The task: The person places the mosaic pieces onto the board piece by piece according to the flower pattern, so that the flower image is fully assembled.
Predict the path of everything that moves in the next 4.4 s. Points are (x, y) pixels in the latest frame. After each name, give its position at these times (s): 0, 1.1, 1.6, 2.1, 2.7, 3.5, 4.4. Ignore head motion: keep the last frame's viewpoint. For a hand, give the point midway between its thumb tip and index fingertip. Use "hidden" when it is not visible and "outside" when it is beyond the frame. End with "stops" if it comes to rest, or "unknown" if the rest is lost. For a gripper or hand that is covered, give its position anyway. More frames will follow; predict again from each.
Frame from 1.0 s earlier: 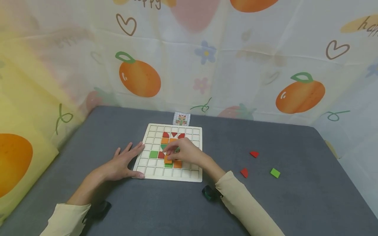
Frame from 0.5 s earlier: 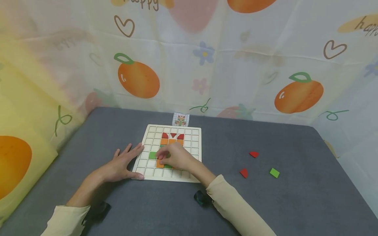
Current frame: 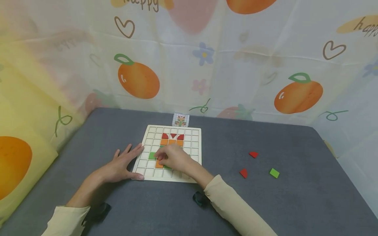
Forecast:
red quarter-circle tile: (244, 173) (244, 173) (244, 173) (244, 173) (244, 173) (242, 172) (212, 167)
right hand: (153, 160) (168, 155) (194, 152) (221, 156) (237, 167) (236, 169) (207, 163)

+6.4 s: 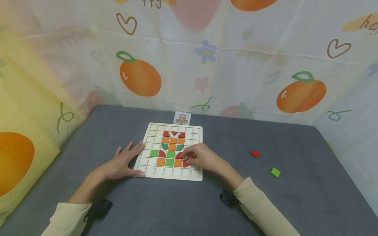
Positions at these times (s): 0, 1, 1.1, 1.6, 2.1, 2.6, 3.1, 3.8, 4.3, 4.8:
red quarter-circle tile: (255, 153) (255, 153) (255, 153) (255, 153) (254, 153) (254, 154) (248, 152) (229, 148) (213, 146) (198, 148)
right hand: (180, 159) (208, 154) (214, 152) (242, 151) (250, 152) (249, 153) (243, 149) (223, 144) (207, 143) (190, 144)

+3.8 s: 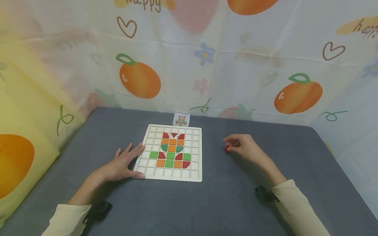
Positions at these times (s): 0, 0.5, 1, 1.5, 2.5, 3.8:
red quarter-circle tile: (228, 148) (212, 147) (197, 149) (183, 150) (153, 159) (152, 162)
right hand: (222, 145) (206, 144) (190, 145) (176, 148) (146, 156) (147, 157)

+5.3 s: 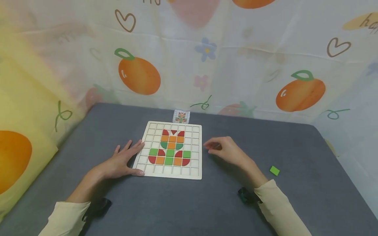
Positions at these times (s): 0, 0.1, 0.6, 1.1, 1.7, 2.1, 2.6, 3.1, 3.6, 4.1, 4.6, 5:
green square tile: (275, 170) (275, 170) (275, 170) (275, 170) (277, 167) (277, 167) (271, 165) (258, 161) (243, 158) (224, 157) (211, 157) (201, 159)
right hand: (203, 149) (208, 149) (236, 150) (259, 160) (268, 168) (268, 166) (265, 161) (252, 157) (237, 153) (218, 153) (206, 153) (195, 154)

